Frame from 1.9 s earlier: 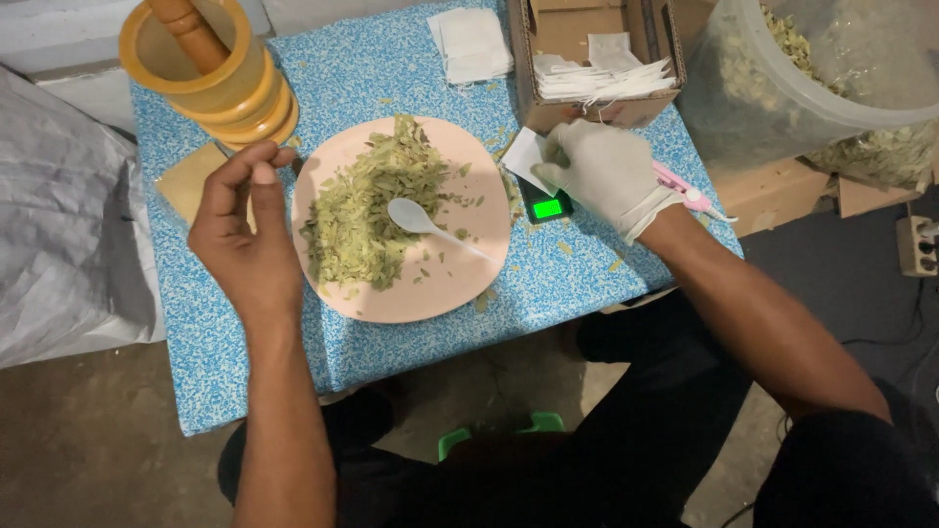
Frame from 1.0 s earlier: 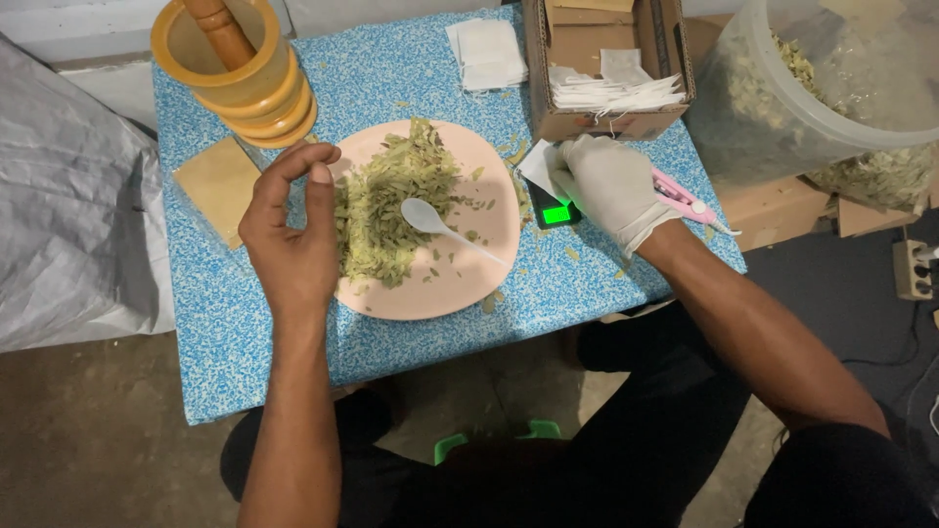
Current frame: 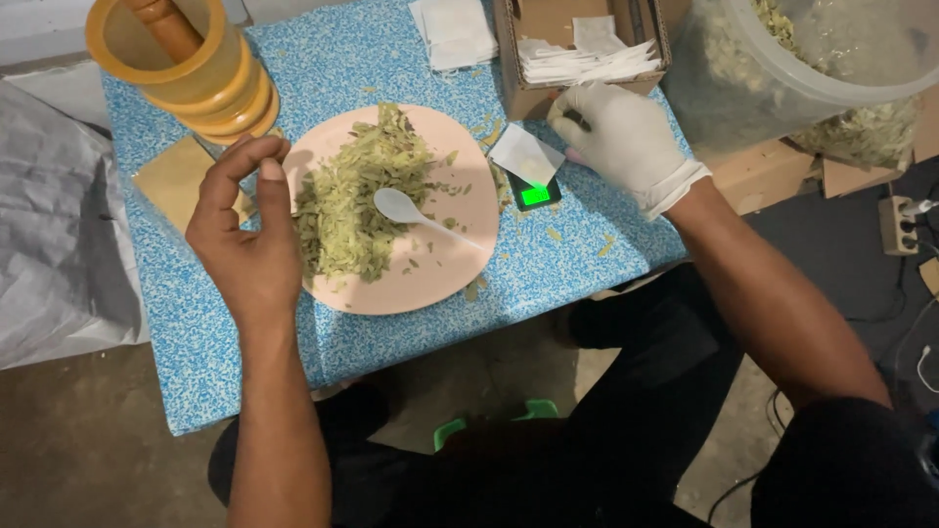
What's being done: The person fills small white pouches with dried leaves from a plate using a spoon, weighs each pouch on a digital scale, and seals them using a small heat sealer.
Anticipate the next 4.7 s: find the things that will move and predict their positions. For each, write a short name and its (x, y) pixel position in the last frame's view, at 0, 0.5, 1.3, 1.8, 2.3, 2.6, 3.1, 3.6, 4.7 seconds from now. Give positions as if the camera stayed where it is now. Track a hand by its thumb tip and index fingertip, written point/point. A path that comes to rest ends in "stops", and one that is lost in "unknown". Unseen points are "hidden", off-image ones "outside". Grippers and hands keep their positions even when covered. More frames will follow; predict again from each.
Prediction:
small white pouch with string: (525, 155) (525, 155) (525, 155) (525, 155) (525, 155) (525, 155) (525, 155) (445, 131) (276, 175)
left hand: (269, 165)/(273, 145) (265, 164)/(269, 145) (266, 168)/(272, 148) (269, 168)/(271, 148) (272, 166)/(275, 148) (271, 166)/(276, 148) (270, 172)/(277, 144) (392, 192)/(391, 159) (268, 199)/(253, 157)
right hand: (560, 120)/(558, 130) (554, 125)/(552, 132) (555, 136)/(564, 143) (549, 130)/(559, 143) (570, 147)/(576, 153) (550, 145)/(560, 151) (554, 151)/(562, 154) (490, 137)/(482, 136) (438, 238)/(456, 210)

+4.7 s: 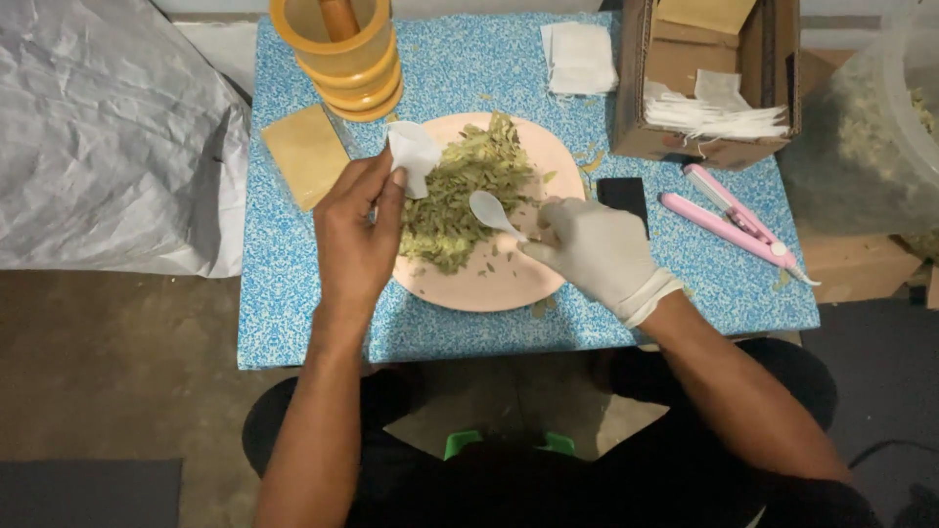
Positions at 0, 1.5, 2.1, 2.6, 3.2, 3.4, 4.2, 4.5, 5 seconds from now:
small white pouch with string: (412, 157) (450, 195) (444, 200) (464, 200) (469, 195) (469, 191) (420, 155) (429, 160) (449, 172)
white plastic spoon: (508, 226) (562, 180) (551, 188) (563, 163) (503, 160) (503, 149) (534, 226) (520, 213) (554, 174)
left hand: (395, 176)/(394, 137) (426, 203)/(441, 165) (414, 213)/(438, 168) (434, 217)/(457, 172) (447, 210)/(458, 160) (445, 202)/(456, 154) (394, 169)/(402, 127) (404, 173)/(415, 129) (421, 189)/(435, 148)
right hand: (524, 248)/(545, 226) (591, 185)/(590, 181) (570, 195)/(570, 188) (595, 165)/(588, 162) (515, 94)/(600, 149) (604, 99)/(604, 165) (563, 219)/(571, 225) (536, 214)/(534, 209) (578, 183)/(586, 178)

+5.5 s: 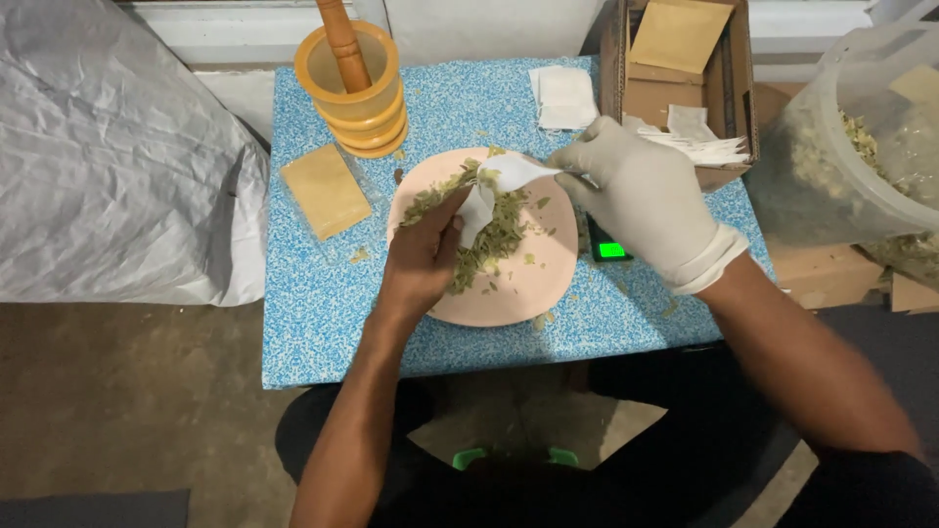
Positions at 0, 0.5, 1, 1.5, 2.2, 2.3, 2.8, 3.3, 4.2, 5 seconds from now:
small white pouch with string: (475, 211) (466, 213) (487, 215) (492, 213) (488, 215) (488, 219) (495, 227) (496, 231) (499, 232) (613, 215)
white plastic spoon: (531, 170) (539, 216) (530, 238) (522, 259) stops
left hand: (455, 225)/(467, 189) (443, 219)/(450, 170) (467, 226)/(460, 171) (465, 223)/(467, 205) (475, 216)/(470, 210) (468, 214)/(469, 205) (470, 221)/(473, 216) (470, 227)/(475, 221) (475, 229)/(478, 219) (425, 211)/(406, 157)
right hand: (558, 184)/(560, 174) (563, 224)/(569, 227) (483, 242)/(501, 217) (517, 209)/(515, 201) (495, 209)/(496, 203) (494, 217)/(498, 207) (522, 218)/(513, 196) (489, 224)/(497, 207) (525, 203)/(523, 189) (628, 203)/(629, 198)

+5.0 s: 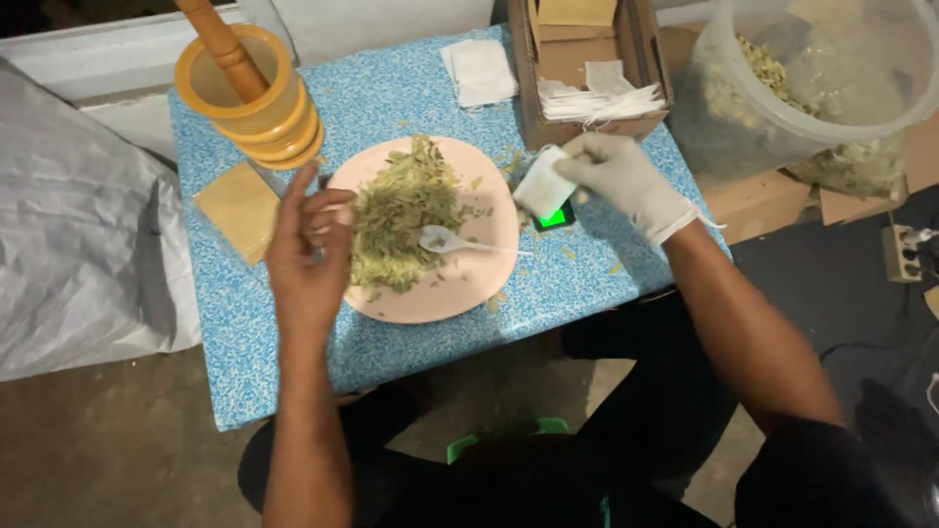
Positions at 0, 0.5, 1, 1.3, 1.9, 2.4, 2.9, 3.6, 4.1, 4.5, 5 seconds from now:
small white pouch with string: (544, 183) (557, 183) stops
left hand: (342, 216)/(306, 163) (341, 213)/(311, 165) (338, 209)/(349, 192) (346, 207)/(357, 198) (305, 226)/(330, 183) (292, 228)/(315, 183) (296, 219)/(315, 184) (298, 220)/(317, 187) (304, 222)/(321, 188) (305, 226)/(329, 188) (308, 227)/(334, 191)
right hand: (556, 168)/(557, 163) (583, 161)/(587, 143) (635, 93)/(611, 90) (652, 104)/(631, 101) (625, 148)/(622, 135) (624, 196)/(635, 154) (627, 193)/(647, 159) (596, 193)/(595, 167) (578, 172)/(593, 180) (586, 167)/(593, 162) (582, 168)/(575, 167)

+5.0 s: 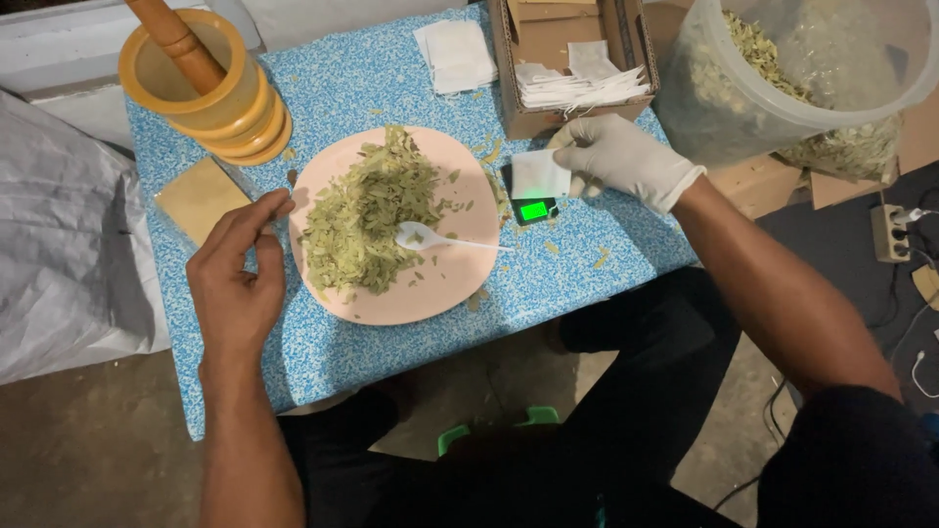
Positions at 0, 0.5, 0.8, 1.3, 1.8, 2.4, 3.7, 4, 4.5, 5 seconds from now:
small white pouch with string: (540, 173) (538, 175) (538, 175) (538, 175) (538, 175) (536, 174) (392, 203) (411, 220) (421, 203) (396, 201)
left hand: (259, 234)/(284, 194) (256, 237)/(280, 195) (265, 235)/(277, 198) (261, 232)/(276, 196) (261, 232)/(279, 194) (264, 230)/(278, 195) (393, 229)/(380, 211) (352, 208)/(405, 204) (412, 230)/(399, 197) (415, 234)/(389, 192)
right hand: (557, 160)/(552, 159) (568, 148)/(565, 143) (574, 152)/(584, 126) (608, 137)/(627, 145) (589, 144)/(598, 165) (572, 172)/(561, 177) (406, 201)/(397, 155) (420, 195)/(395, 177) (443, 127)/(411, 135) (487, 136)/(489, 109)

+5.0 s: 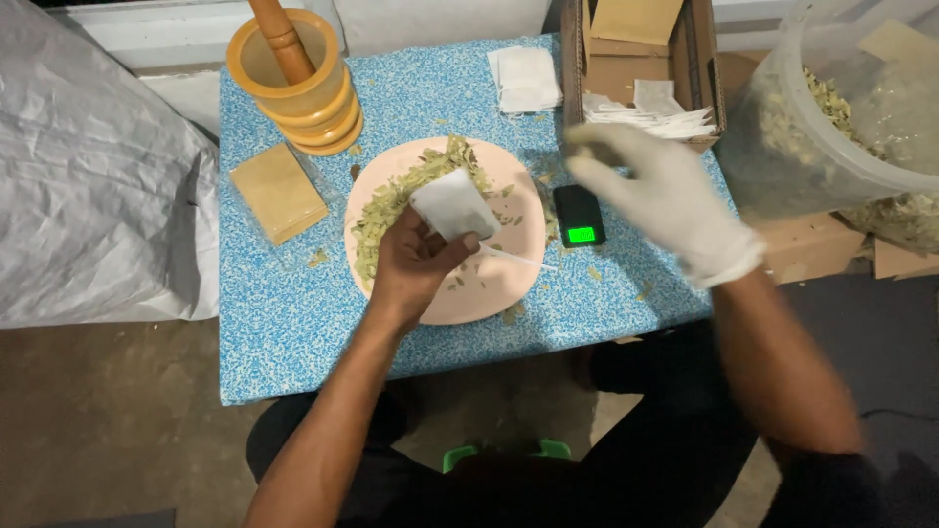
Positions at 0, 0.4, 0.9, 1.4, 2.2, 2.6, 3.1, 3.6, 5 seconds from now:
small white pouch with string: (455, 207) (460, 202) (468, 208) (462, 210) (472, 215) (472, 217) (471, 216) (474, 227) (456, 220)
pink heat sealer: (682, 207) (683, 210) (658, 215) (523, 204) (511, 193) (511, 193) (513, 196) (516, 211) (501, 196)
left hand: (471, 239)/(452, 196) (471, 235)/(442, 169) (470, 236)/(446, 171) (462, 236)/(439, 168) (470, 235)/(451, 173) (470, 232)/(454, 175) (458, 224)/(453, 188) (428, 215)/(443, 191) (447, 222)/(452, 215)
right hand: (559, 153)/(563, 130) (660, 233)/(701, 212) (666, 242)/(649, 197) (533, 218)/(513, 177) (522, 211)/(493, 172) (517, 210)/(494, 194) (517, 213)/(496, 191) (524, 224)/(502, 220) (499, 215)/(491, 187)

